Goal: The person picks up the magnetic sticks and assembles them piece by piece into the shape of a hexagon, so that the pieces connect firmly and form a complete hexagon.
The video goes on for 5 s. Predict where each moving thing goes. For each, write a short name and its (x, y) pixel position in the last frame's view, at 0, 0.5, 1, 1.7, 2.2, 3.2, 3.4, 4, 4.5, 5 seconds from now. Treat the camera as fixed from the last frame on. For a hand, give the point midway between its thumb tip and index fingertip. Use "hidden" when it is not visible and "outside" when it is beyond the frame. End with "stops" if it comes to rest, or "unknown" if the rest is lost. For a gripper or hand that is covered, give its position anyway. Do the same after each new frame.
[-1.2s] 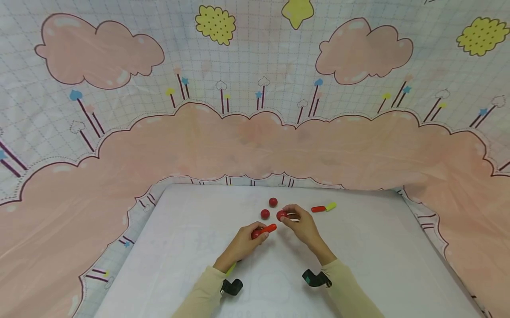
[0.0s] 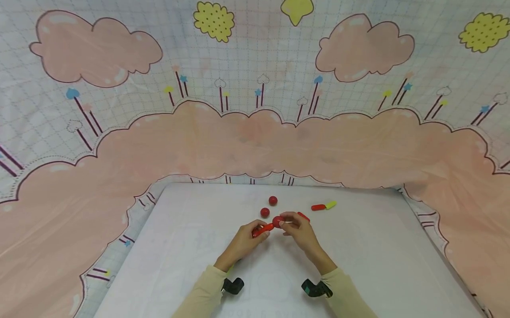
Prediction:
red magnetic stick: (304, 216) (304, 216) (304, 216) (304, 216) (302, 217) (302, 214) (298, 212) (293, 212) (289, 216) (283, 223)
right hand: (274, 219) (271, 227) (282, 222) (304, 216) (301, 218) (300, 215) (299, 212) (293, 212) (288, 216) (283, 220)

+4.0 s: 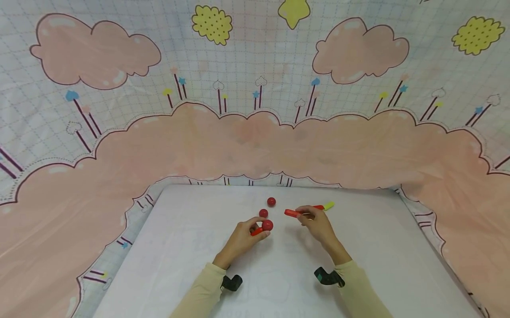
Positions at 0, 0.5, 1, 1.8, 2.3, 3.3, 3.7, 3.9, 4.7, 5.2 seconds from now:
red magnetic ball: (267, 225) (268, 225) (270, 226) (264, 233) (261, 233) (259, 232) (258, 231) stops
red magnetic stick: (292, 213) (287, 217) (282, 224) (275, 229) (273, 228) (272, 227) (271, 226) stops
red magnetic ball: (263, 214) (263, 214) (263, 214) (263, 214) (263, 214) (264, 215) (268, 216) (271, 215) (283, 207) (281, 214)
right hand: (291, 213) (286, 217) (281, 221) (273, 225) (272, 214) (258, 216) (261, 215) (264, 215) (277, 207) (276, 214)

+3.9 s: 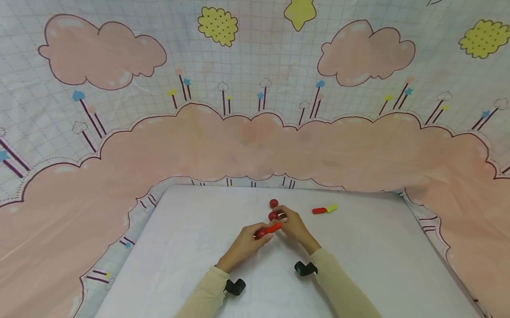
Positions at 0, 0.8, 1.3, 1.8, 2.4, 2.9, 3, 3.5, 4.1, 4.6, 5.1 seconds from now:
red magnetic ball: (273, 216) (286, 209) (284, 216) (284, 218) (281, 224) (282, 228) stops
right hand: (267, 216) (280, 209) (279, 216) (278, 218) (276, 223) (284, 220) (287, 219) (305, 213) (315, 210) (315, 210) (315, 215)

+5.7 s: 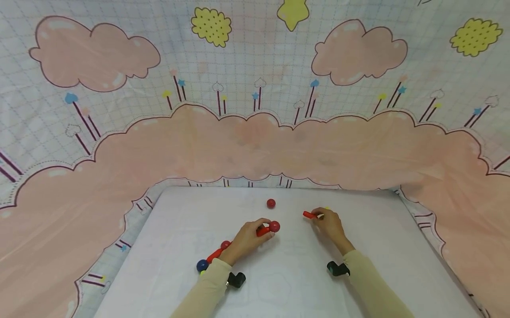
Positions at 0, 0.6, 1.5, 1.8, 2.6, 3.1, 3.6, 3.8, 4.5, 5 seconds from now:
red magnetic stick: (264, 231) (262, 231) (264, 232) (265, 232) (268, 237) (270, 240) (271, 238) stops
red magnetic ball: (274, 226) (274, 226) (275, 227) (276, 228) (280, 236) stops
red magnetic stick: (310, 216) (303, 219) (288, 225) (289, 224) (293, 231) (294, 236) (296, 234) stops
left hand: (268, 229) (268, 229) (269, 230) (270, 231) (268, 236) (256, 234) (233, 237) (230, 242) stops
right hand: (307, 217) (300, 221) (286, 225) (285, 225) (289, 230) (292, 236) (294, 234) (294, 234) (294, 232) (290, 232)

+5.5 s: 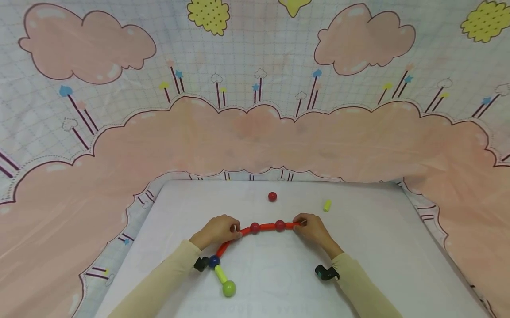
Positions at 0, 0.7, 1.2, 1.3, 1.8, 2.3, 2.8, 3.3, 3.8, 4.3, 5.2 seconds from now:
magnetic stick and ball chain: (223, 248) (226, 250) (225, 251) (223, 256) (231, 252) (233, 253) (234, 265) (233, 265) (233, 268) stops
red magnetic ball: (255, 228) (247, 220) (247, 220) (247, 221) (247, 217) (246, 220) (241, 228) (238, 229) hidden hidden hidden
red magnetic stick: (268, 227) (259, 222) (259, 222) (259, 222) (260, 220) (259, 222) (253, 226) (249, 225) hidden hidden hidden
red magnetic ball: (280, 225) (271, 222) (272, 223) (272, 222) (272, 222) (272, 221) (266, 223) (262, 220) (257, 215) stops
red magnetic stick: (292, 225) (283, 224) (283, 225) (283, 224) (283, 224) (283, 223) (277, 222) (273, 217) stops
left hand: (236, 234) (234, 231) (229, 235) (227, 240) (231, 238) (230, 242) (227, 254) (235, 224) (260, 216) (262, 218) (263, 219)
right hand: (289, 225) (280, 224) (281, 225) (280, 225) (280, 225) (280, 224) (276, 222) (272, 216) (268, 212) (271, 202) (265, 197)

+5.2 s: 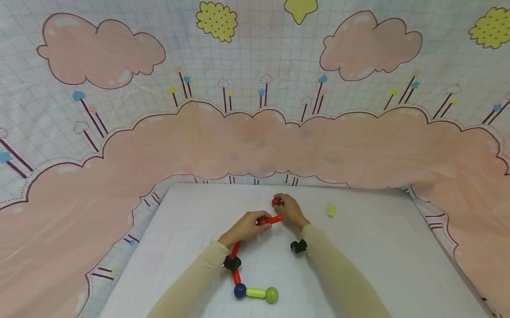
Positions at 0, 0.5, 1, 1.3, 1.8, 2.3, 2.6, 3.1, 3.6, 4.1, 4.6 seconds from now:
red magnetic ball: (276, 202) (278, 204) (283, 203) (285, 204) (284, 209) (284, 213) (283, 215) (278, 214) stops
right hand: (269, 202) (272, 204) (277, 201) (278, 202) (278, 207) (278, 211) (277, 213) (301, 208) (324, 207) (328, 207) (329, 210)

